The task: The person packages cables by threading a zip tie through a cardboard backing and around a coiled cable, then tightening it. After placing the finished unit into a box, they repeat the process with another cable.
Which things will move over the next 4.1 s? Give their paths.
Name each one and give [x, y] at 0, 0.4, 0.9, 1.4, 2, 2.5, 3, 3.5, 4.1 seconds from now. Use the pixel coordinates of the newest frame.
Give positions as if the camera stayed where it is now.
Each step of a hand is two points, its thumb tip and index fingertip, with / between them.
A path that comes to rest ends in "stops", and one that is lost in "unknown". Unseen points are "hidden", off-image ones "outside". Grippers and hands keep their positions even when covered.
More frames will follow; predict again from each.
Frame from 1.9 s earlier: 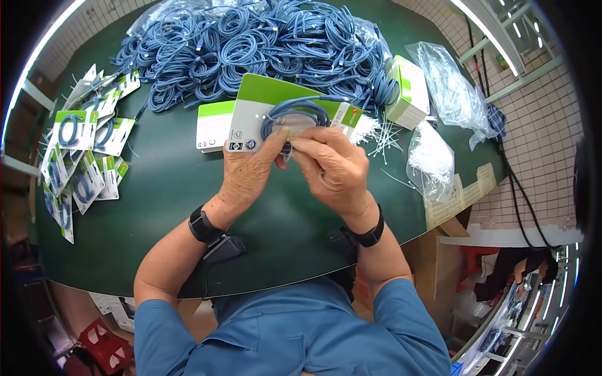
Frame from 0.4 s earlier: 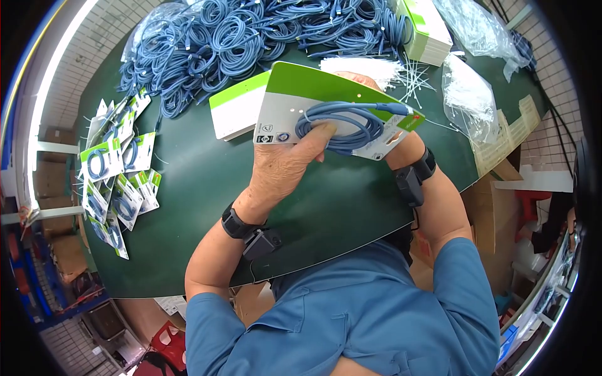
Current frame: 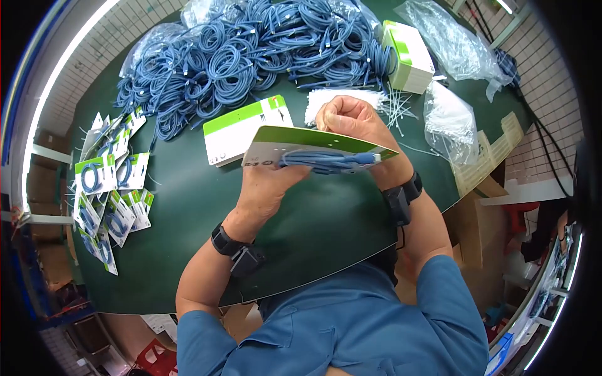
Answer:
green and white backing card: [315, 150] [290, 122] [292, 120] [287, 160] [280, 164] [277, 157] [275, 156] [289, 158] [293, 160]
coiled blue cable: [325, 162] [289, 131] [291, 125] [278, 168] [283, 170] [281, 171] [280, 171] [283, 170] [287, 169]
white zip tie: [325, 167] [292, 149] [291, 146] [283, 180] [280, 178] [277, 176] [278, 177] [273, 152] [276, 152]
left hand: [307, 160]/[300, 137] [289, 141]/[276, 116] [254, 128]/[219, 92] [271, 165]/[265, 146] [268, 169]/[268, 159] [267, 171]/[268, 165] stops
right hand: [329, 115]/[330, 125] [345, 86]/[336, 89] [327, 107]/[326, 104] [299, 138]/[300, 118] [292, 160]/[291, 151] [292, 165]/[292, 154] [290, 165]/[291, 154] [325, 114]/[331, 104] [336, 126]/[340, 123]

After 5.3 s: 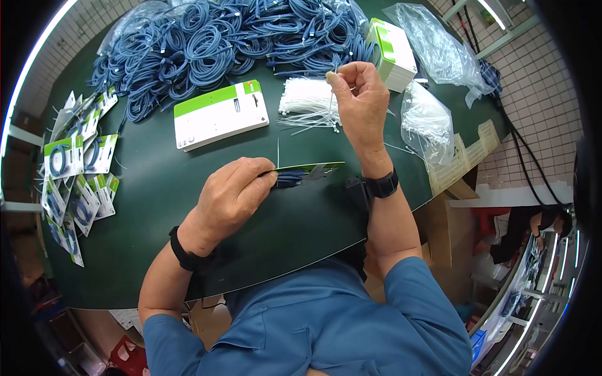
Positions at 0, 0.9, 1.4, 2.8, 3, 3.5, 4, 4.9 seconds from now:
green and white backing card: [299, 171] [292, 167] stops
white zip tie: [332, 94] [294, 119] [277, 100] [272, 121] [271, 122] [269, 133] [269, 153] [278, 164]
left hand: [268, 180]/[270, 177] [264, 178]/[266, 172] [261, 177]/[263, 174] [260, 176]/[262, 170] [260, 175]/[261, 169] stops
right hand: [328, 75]/[332, 71] [294, 99]/[287, 90] [280, 124]/[277, 125] [266, 128]/[268, 134] [265, 132]/[268, 137] [263, 146]/[268, 148] [263, 137]/[265, 147] [267, 145]/[261, 147]

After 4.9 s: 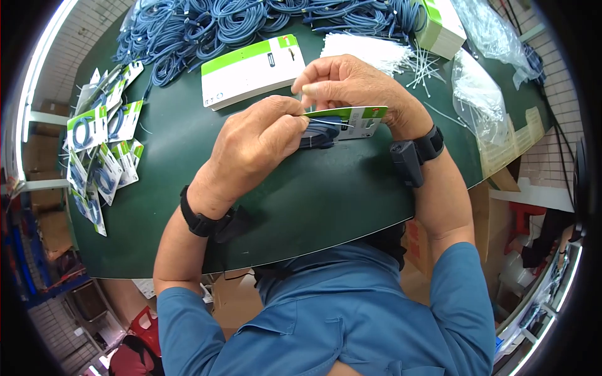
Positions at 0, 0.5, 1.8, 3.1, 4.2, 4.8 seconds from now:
green and white backing card: [329, 120] [290, 129] [301, 137] [305, 143] [293, 140] [290, 136]
coiled blue cable: [318, 133] [290, 126] [299, 133] [303, 140] [291, 138] [287, 132]
white zip tie: hidden [294, 143] [310, 153] [314, 160] [304, 158] [301, 156]
white zip tie: [318, 119] [281, 96] [284, 95] [281, 97] [295, 127] [281, 108]
left hand: [296, 125]/[300, 121] [277, 117]/[271, 103] [284, 122]/[284, 109] [287, 127]/[288, 112] [276, 122]/[291, 98] [267, 119]/[286, 94]
right hand: [305, 96]/[298, 100] [303, 111]/[283, 85] [291, 96]/[293, 89] [277, 88]/[282, 82] [296, 122]/[276, 115] [296, 130]/[280, 125]

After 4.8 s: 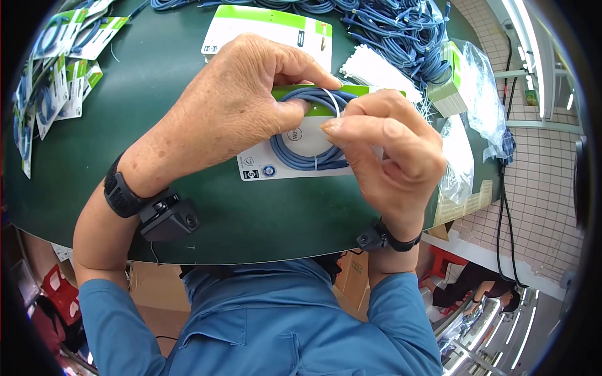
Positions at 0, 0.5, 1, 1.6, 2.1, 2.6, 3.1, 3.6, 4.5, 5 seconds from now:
green and white backing card: [311, 135] [311, 132] [311, 130] [305, 132] [310, 137] [342, 134] [334, 141] [339, 155] [353, 179] [341, 49]
coiled blue cable: [309, 130] [306, 127] [306, 127] [303, 126] [306, 132] [319, 133] [318, 138] [322, 153] [327, 179] [318, 67]
white zip tie: [315, 163] [313, 162] [312, 161] [311, 161] [313, 164] [321, 171] [320, 175] [320, 186] [329, 194] [349, 94]
white zip tie: [334, 103] [331, 100] [332, 99] [328, 94] [325, 103] [324, 104] [318, 108] [320, 121] [322, 164] [279, 41]
left hand: [293, 104]/[328, 88] [294, 97]/[330, 80] [292, 98]/[328, 80] [294, 103]/[327, 83] [298, 105]/[334, 86] [297, 105]/[341, 88] [297, 106]/[334, 87] [297, 127]/[332, 110] [312, 167]/[336, 157] [309, 46]/[302, 10]
right hand: [332, 134]/[330, 124] [326, 127]/[335, 135] [327, 123]/[335, 132] [317, 116]/[309, 107] [321, 129]/[314, 114] [417, 74]/[424, 60] [360, 127]/[331, 88] [321, 122]/[335, 107] [386, 76]/[382, 80] [367, 90]/[342, 71]

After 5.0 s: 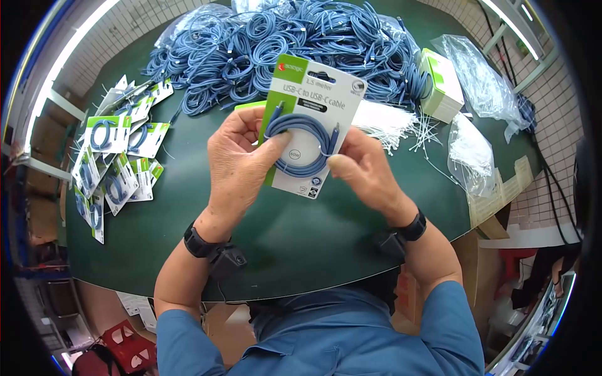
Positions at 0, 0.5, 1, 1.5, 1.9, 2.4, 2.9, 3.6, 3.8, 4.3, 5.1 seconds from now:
green and white backing card: [309, 127] [317, 130] [308, 141] [304, 145] [308, 148] [308, 141] [310, 141] [310, 145] [308, 145] [325, 198] [294, 124]
coiled blue cable: [299, 145] [307, 147] [300, 160] [302, 165] [305, 167] [303, 157] [305, 161] [305, 162] [303, 161] [316, 203] [301, 131]
white zip tie: [325, 153] hidden hidden hidden hidden hidden hidden hidden hidden hidden [284, 109]
white zip tie: [271, 137] hidden hidden hidden hidden hidden hidden hidden hidden hidden [326, 122]
left hand: [288, 135]/[278, 111] [295, 137]/[286, 100] [298, 147]/[300, 132] [310, 157]/[314, 141] [308, 156]/[319, 142] [301, 145]/[307, 127] [302, 149]/[305, 131] [301, 145]/[301, 130] [300, 145]/[299, 129] [319, 196]/[331, 155] [282, 129]/[274, 110]
right hand: [333, 147]/[319, 138] [326, 149]/[316, 138] [309, 168]/[304, 139] [309, 165]/[305, 139] [310, 164]/[305, 140] [327, 139]/[346, 99] [327, 147]/[325, 136] [325, 145]/[325, 140] [322, 144]/[322, 136] [335, 156]/[329, 138] [333, 151]/[334, 141]

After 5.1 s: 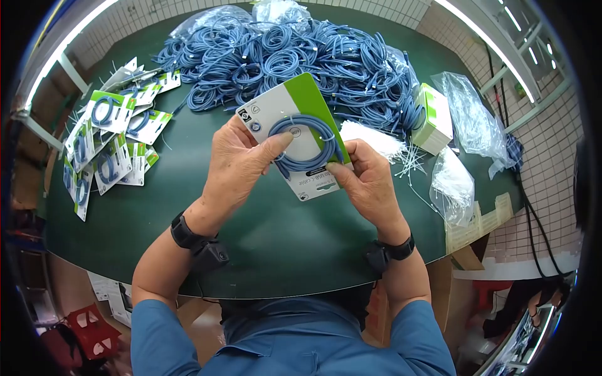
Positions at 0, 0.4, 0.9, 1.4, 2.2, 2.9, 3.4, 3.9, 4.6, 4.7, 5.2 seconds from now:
green and white backing card: [297, 135] [297, 141] [364, 131] [375, 133] [378, 115] [359, 123] [338, 132] [299, 135] [311, 154] stops
coiled blue cable: [303, 143] [303, 148] [358, 143] [378, 148] hidden hidden hidden hidden hidden hidden hidden
white zip tie: [291, 120] hidden hidden hidden hidden hidden hidden [264, 94] [290, 105] [294, 109] [296, 111]
white zip tie: [326, 138] hidden hidden hidden hidden hidden hidden [303, 91] [327, 106] [331, 111] [330, 114]
white zip tie: hidden hidden hidden hidden hidden hidden hidden [361, 136] [381, 144] [376, 148] [370, 145]
left hand: [287, 137]/[282, 120] [287, 129]/[292, 122] [322, 162]/[309, 147] [345, 184]/[335, 142] [341, 154]/[326, 135] [343, 157]/[340, 121] [331, 141]/[316, 132] [292, 153]/[300, 133] [310, 167]/[314, 152] [312, 171]/[318, 158] [311, 175]/[317, 160]
right hand: [328, 165]/[330, 156] [323, 177]/[327, 160] [350, 165]/[355, 154] [366, 160]/[366, 152] [369, 154]/[379, 151] [351, 159]/[359, 148] [395, 162]/[382, 132] [364, 135]/[364, 131] [397, 128]/[389, 127] [393, 127]/[386, 126] [380, 129]/[376, 129]

